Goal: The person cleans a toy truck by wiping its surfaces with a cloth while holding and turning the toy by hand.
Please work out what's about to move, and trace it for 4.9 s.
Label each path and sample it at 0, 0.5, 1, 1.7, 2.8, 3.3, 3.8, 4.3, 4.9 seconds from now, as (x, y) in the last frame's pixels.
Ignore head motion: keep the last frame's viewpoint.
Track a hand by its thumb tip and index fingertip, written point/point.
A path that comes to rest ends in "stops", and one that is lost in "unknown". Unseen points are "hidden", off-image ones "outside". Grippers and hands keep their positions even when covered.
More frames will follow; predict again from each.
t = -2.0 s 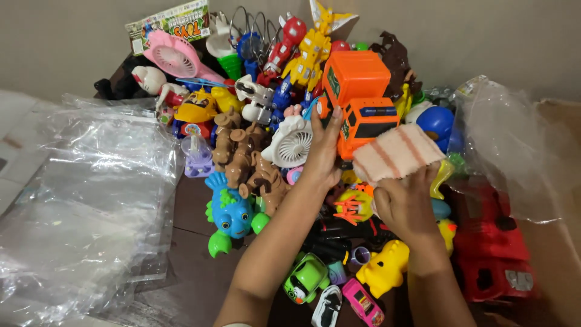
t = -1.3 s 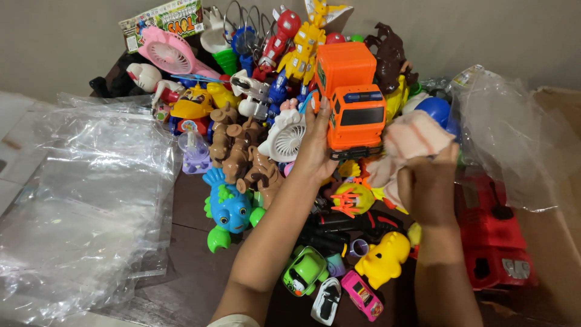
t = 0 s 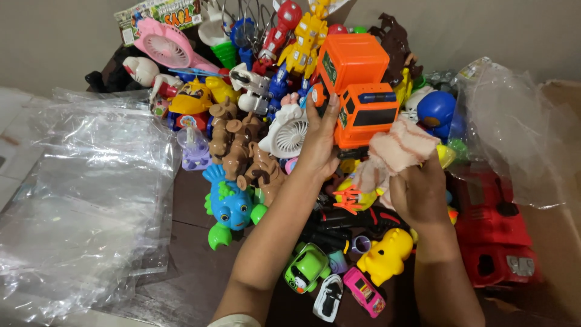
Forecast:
orange toy garbage truck: (357, 88) (371, 95) (381, 98) (360, 89) (369, 91) (355, 86) (365, 87) (367, 85) (388, 97)
pale pink striped cloth: (397, 153) (410, 145) (414, 144) (402, 145) (399, 139) (395, 139) (402, 133) (401, 131) (417, 130)
left hand: (332, 94)/(311, 93) (339, 101)/(326, 91) (340, 102)/(353, 83) (328, 108)/(339, 94) (352, 120)/(334, 93) (340, 109)/(321, 91) (351, 116)/(330, 95) (351, 114)/(333, 92) (375, 140)/(349, 97)
right hand: (395, 163)/(383, 151) (397, 167)/(395, 132) (390, 150)/(409, 98) (395, 156)/(387, 133) (402, 157)/(402, 157) (401, 156)/(395, 158) (382, 121)/(376, 124) (394, 155)/(389, 149) (400, 157)/(399, 158)

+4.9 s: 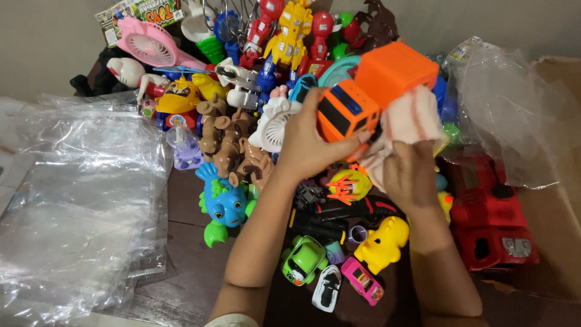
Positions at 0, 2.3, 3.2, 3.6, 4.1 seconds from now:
orange toy garbage truck: (374, 94) (370, 133) (390, 107) (358, 101) (328, 85)
pale pink striped cloth: (409, 125) (437, 176) (407, 176) (394, 175) (373, 143)
left hand: (364, 139)/(336, 96) (334, 167)/(331, 117) (353, 130)/(319, 85) (358, 132)/(308, 78) (342, 114)/(272, 76)
right hand: (393, 153)/(393, 154) (484, 135)/(498, 102) (462, 112)/(418, 171) (393, 145)/(392, 150) (365, 157)/(357, 141)

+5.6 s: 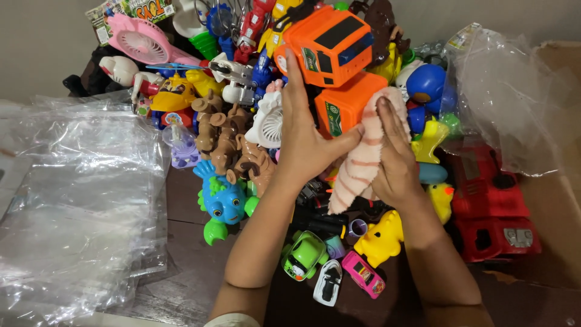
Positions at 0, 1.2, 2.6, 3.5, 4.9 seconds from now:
orange toy garbage truck: (340, 77) (365, 104) (344, 94) (374, 105) (405, 131)
pale pink striped cloth: (366, 153) (396, 164) (417, 145) (413, 143) (469, 123)
left hand: (358, 129)/(291, 56) (345, 141)/(332, 66) (325, 109)/(316, 57) (354, 124)/(348, 67) (387, 158)/(384, 93)
right hand: (362, 150)/(367, 115) (391, 140)/(392, 140) (417, 131)/(437, 104) (408, 146)/(439, 98) (421, 170)/(411, 126)

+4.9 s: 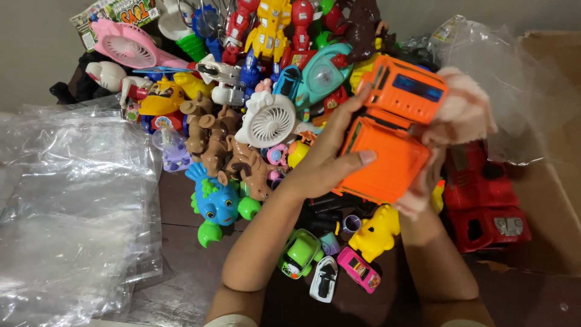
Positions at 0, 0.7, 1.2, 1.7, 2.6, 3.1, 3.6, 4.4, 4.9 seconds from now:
orange toy garbage truck: (391, 129) (393, 130) (345, 100) (349, 102) (358, 108) (346, 94) (350, 101) stops
pale pink striped cloth: (454, 118) (450, 123) (382, 151) (360, 173) (397, 135) (372, 142) (364, 158) stops
left hand: (374, 157)/(368, 91) (370, 159)/(368, 91) (324, 127)/(315, 64) (329, 124)/(319, 70) (349, 133)/(329, 77) (354, 151)/(344, 77) (346, 145)/(363, 91) (350, 147)/(357, 91) (354, 144)/(356, 90)
right hand: (409, 167)/(397, 123) (420, 133)/(395, 144) (386, 151)/(380, 128) (383, 143)/(366, 141) (405, 155)/(393, 135) (382, 161)/(367, 154) (369, 158)/(364, 146) (370, 147)/(362, 146) (367, 152)/(360, 154)

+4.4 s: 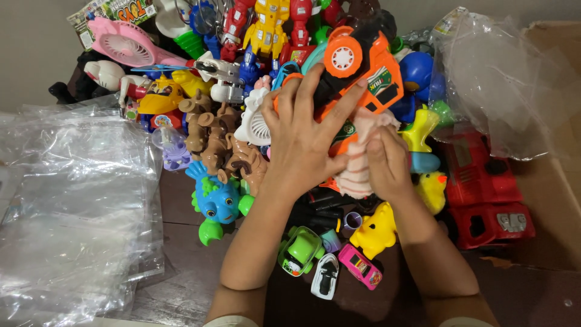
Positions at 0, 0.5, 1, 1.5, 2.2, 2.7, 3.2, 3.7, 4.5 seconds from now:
orange toy garbage truck: (352, 94) (351, 95) (345, 96) (351, 97) (348, 96) (348, 95) (345, 93) (349, 92) (372, 97)
pale pink striped cloth: (363, 151) (363, 150) (361, 155) (362, 160) (362, 155) (361, 152) (361, 147) (380, 148) (400, 125)
left hand: (352, 140)/(360, 83) (357, 138)/(359, 82) (362, 145)/(354, 82) (365, 147)/(357, 83) (358, 147)/(356, 84) (358, 147)/(354, 83) (356, 149)/(352, 81) (358, 141)/(351, 76) (369, 157)/(383, 94)
right hand: (373, 140)/(365, 140) (370, 146)/(362, 148) (367, 134)/(361, 132) (374, 131)/(363, 132) (369, 143)/(360, 129) (372, 154)/(358, 119) (361, 142)/(359, 139) (389, 122)/(382, 118) (405, 131)/(401, 98)

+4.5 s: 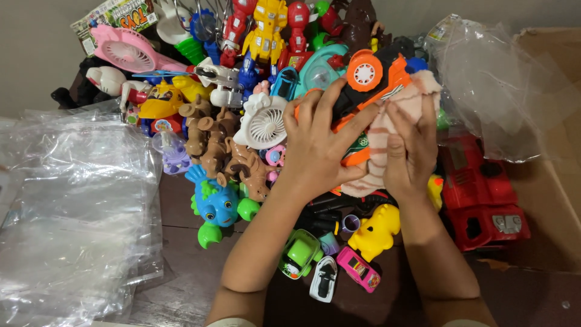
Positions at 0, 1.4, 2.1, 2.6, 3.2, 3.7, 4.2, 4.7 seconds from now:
orange toy garbage truck: (365, 105) (360, 114) (365, 107) (346, 96) (385, 117) (373, 104) (362, 96) (368, 99)
pale pink striped cloth: (392, 133) (386, 153) (384, 156) (384, 129) (410, 153) (386, 176) (391, 163) (402, 163)
left hand: (363, 164)/(375, 103) (364, 169)/(364, 97) (369, 163)/(356, 88) (346, 131)/(315, 72) (383, 186)/(357, 86) (381, 170)/(340, 86) (378, 162)/(327, 76) (380, 165)/(333, 77)
right hand: (397, 139)/(394, 107) (403, 127)/(416, 123) (405, 120)/(423, 112) (379, 159)/(385, 111) (414, 156)/(398, 123) (424, 157)/(414, 104) (419, 157)/(401, 122) (442, 140)/(413, 133)

